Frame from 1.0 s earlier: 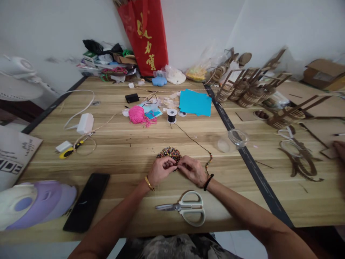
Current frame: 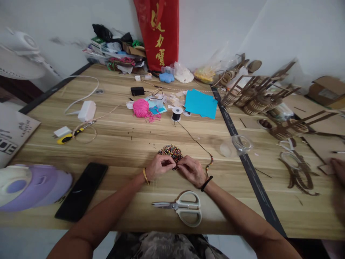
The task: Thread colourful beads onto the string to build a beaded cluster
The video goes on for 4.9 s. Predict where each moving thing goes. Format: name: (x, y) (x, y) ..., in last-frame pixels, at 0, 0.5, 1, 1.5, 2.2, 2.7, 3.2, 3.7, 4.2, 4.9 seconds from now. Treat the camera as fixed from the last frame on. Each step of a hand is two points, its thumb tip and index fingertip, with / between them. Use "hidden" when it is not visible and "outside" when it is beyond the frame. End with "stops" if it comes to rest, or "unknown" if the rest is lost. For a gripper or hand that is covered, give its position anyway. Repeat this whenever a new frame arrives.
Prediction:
left hand: (176, 166)/(175, 168) (174, 167)/(173, 168) (170, 170)/(169, 172) (169, 169)/(169, 170) (169, 167)/(168, 168) (165, 165)/(165, 167) (165, 165)/(166, 167) (166, 166)/(167, 168) (169, 164)/(169, 165) (172, 166)/(173, 165)

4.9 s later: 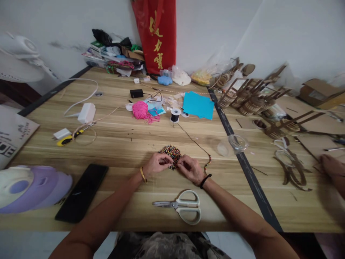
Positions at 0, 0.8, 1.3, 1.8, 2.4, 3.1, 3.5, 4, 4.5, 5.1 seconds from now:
left hand: (172, 165)/(172, 164) (172, 165)/(172, 167) (174, 167)/(174, 168) (174, 165)/(173, 166) (176, 166)/(175, 168) (178, 157)/(177, 158) (176, 160)/(175, 160) (177, 161)/(175, 160) stops

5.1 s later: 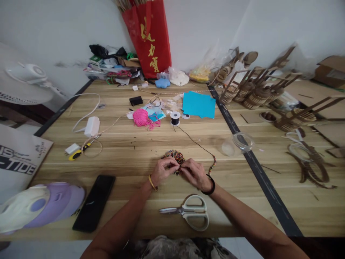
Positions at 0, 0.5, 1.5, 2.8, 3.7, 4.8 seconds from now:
right hand: (182, 170)/(180, 169) (183, 169)/(181, 168) (183, 169)/(181, 168) (191, 162)/(187, 160) (183, 169)/(181, 169) (184, 169)/(182, 170)

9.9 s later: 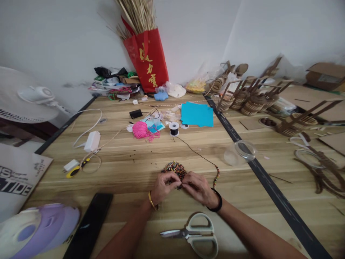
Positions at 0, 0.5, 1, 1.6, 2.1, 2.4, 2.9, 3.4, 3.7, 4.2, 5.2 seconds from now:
left hand: (182, 184)/(180, 186) (182, 184)/(180, 186) (182, 184)/(179, 185) (180, 182)/(178, 182) (176, 180)/(175, 180) (174, 185)/(174, 186) (180, 191)/(178, 193) (182, 180)/(180, 184) (181, 176)/(179, 184) (185, 180)/(182, 188) (181, 182)/(181, 187)
right hand: (184, 186)/(182, 187) (183, 186)/(182, 186) (184, 186)/(181, 185) (186, 182)/(186, 184) (197, 180)/(197, 180) (186, 184)/(187, 184) (183, 182)/(185, 183) stops

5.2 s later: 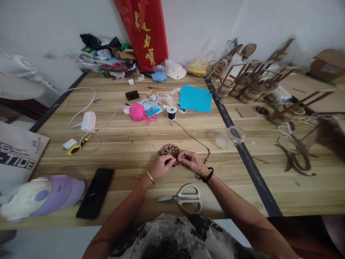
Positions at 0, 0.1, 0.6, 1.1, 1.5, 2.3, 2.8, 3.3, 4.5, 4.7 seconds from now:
left hand: (175, 160)/(175, 164) (175, 164)/(175, 165) (172, 168)/(173, 169) (173, 166)/(173, 167) (174, 166)/(175, 167) (175, 166)/(174, 167) (174, 164)/(175, 166) (173, 160)/(173, 158) (175, 162)/(174, 160) (175, 162)/(174, 161)

